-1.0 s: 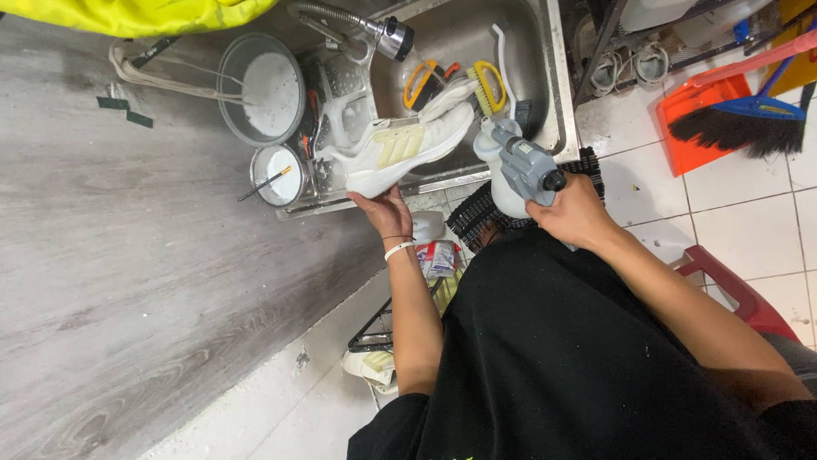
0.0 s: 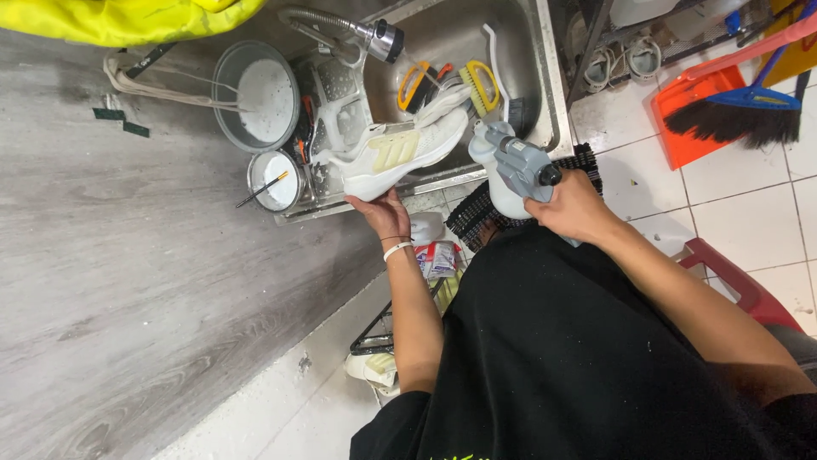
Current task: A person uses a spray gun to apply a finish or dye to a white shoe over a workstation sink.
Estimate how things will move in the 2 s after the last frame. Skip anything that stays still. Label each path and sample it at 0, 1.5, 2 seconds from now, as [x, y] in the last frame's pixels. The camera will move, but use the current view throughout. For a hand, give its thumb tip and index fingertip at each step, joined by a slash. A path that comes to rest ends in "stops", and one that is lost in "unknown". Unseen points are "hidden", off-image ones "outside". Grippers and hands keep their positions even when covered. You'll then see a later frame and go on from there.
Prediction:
white sneaker: [398, 149] [381, 177] [366, 172]
gray spray gun with white container: [516, 166] [525, 188] [503, 215]
left hand: [345, 196]/[361, 173] [319, 196]/[315, 189] [379, 178]/[367, 175]
right hand: [527, 204]/[546, 220] [536, 219]/[549, 217] [521, 241]/[525, 232]

